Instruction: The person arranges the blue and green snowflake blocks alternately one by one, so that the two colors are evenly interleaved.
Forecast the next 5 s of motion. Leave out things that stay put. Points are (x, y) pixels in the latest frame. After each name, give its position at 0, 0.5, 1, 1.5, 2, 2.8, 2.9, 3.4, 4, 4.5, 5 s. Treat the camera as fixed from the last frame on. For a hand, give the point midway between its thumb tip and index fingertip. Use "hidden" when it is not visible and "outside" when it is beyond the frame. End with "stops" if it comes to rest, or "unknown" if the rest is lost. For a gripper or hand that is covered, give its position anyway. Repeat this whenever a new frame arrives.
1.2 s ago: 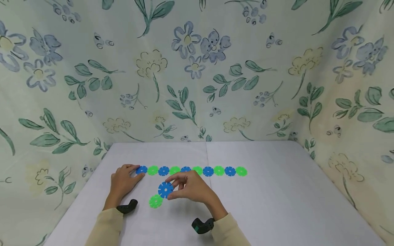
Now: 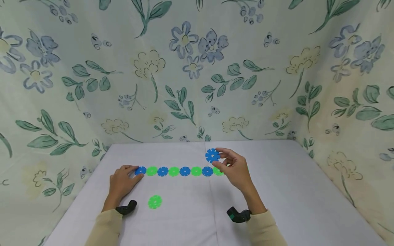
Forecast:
blue snowflake block: (212, 156) (235, 150) (244, 152) (249, 157) (252, 165) (251, 168) stops
right hand: (217, 157) (240, 151) (249, 153) (253, 157) (257, 165) (257, 169) stops

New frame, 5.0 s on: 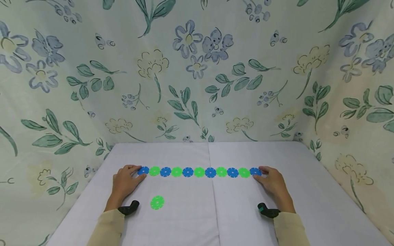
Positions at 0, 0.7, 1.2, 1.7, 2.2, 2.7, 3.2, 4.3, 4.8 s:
right hand: (261, 173) (261, 172) (261, 170) (259, 167) (252, 160) (235, 158) (214, 160) (166, 176) (162, 187)

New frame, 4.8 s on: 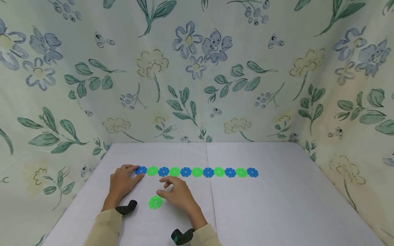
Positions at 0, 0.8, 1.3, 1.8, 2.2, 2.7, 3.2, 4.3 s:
right hand: (160, 187) (158, 196) (158, 202) (159, 203) (158, 203) (158, 204) (156, 205) (154, 203)

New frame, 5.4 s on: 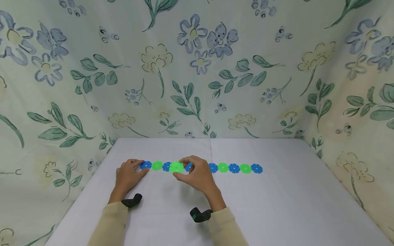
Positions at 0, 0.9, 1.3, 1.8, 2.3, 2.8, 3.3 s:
green snowflake block: (177, 168) (206, 157) (228, 153) (249, 154) (265, 155) (268, 160) (269, 164)
right hand: (179, 169) (210, 159) (231, 154) (254, 155) (270, 156) (274, 161) (275, 165)

